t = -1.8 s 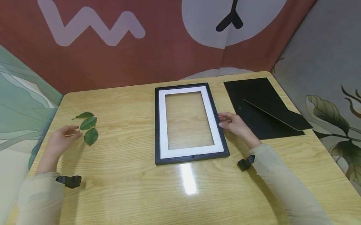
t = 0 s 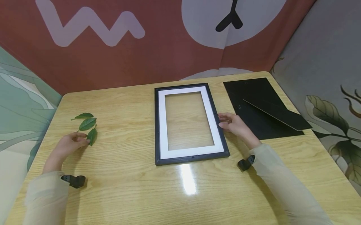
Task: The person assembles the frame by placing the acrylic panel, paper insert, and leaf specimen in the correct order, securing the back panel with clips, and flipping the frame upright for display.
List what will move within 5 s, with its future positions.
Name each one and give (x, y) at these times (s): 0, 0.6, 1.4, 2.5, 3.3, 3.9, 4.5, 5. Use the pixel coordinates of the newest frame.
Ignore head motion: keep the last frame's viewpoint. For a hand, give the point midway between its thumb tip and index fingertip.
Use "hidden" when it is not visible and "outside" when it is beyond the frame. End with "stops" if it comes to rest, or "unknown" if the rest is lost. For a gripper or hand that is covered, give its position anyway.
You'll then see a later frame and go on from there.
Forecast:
green leaf: (92, 136) (94, 138) (97, 138) (114, 127) (145, 117) (153, 118) (157, 112) (161, 108)
left hand: (90, 138) (91, 139) (96, 138) (111, 123) (143, 115) (150, 111) (152, 103) (154, 99)

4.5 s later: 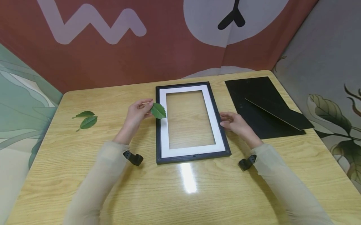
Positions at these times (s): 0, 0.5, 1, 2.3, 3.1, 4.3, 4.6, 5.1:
black picture frame with white mat: (191, 121) (191, 121) (190, 121) (183, 123) hidden (180, 125) stops
green leaf: (159, 111) (162, 107) (167, 105) (176, 103) stops
left hand: (154, 101) (155, 98) (158, 97) (166, 100) (167, 102) (157, 106) (142, 108) (113, 112)
right hand: (223, 118) (222, 117) (219, 112) (214, 114) unknown

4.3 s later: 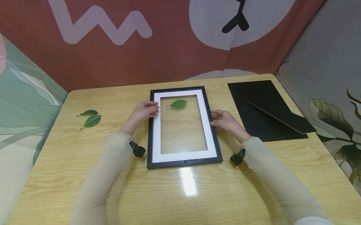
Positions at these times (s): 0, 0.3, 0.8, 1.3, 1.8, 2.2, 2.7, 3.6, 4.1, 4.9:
green leaf: (92, 121) (92, 121) (92, 121) (92, 121) (92, 121) (92, 121) (96, 123) (104, 110) (123, 102) (159, 105)
left hand: (160, 106) (146, 108) (117, 111) unknown

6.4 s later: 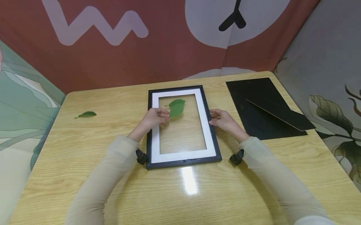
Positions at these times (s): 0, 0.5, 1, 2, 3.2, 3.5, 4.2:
left hand: (171, 117) (171, 118) (170, 118) (124, 112) (79, 116) unknown

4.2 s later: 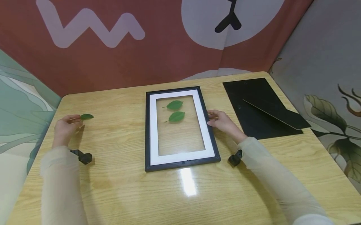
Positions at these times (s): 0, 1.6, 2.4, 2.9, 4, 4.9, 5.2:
green leaf: (86, 117) (104, 108) (132, 102) (139, 101) (165, 115) (176, 125) (178, 129)
left hand: (84, 119) (102, 106) (131, 100) (140, 103) (162, 116) (174, 124) (175, 127)

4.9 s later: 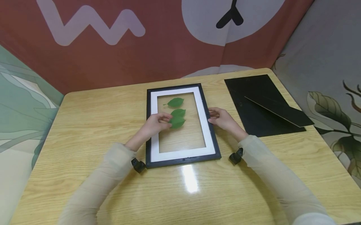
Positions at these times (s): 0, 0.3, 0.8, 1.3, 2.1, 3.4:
green leaf: (177, 122) (178, 127) (179, 128) (180, 129) (176, 129) (176, 129)
left hand: (174, 122) (176, 124) (176, 126) (175, 126) (173, 125) (205, 124)

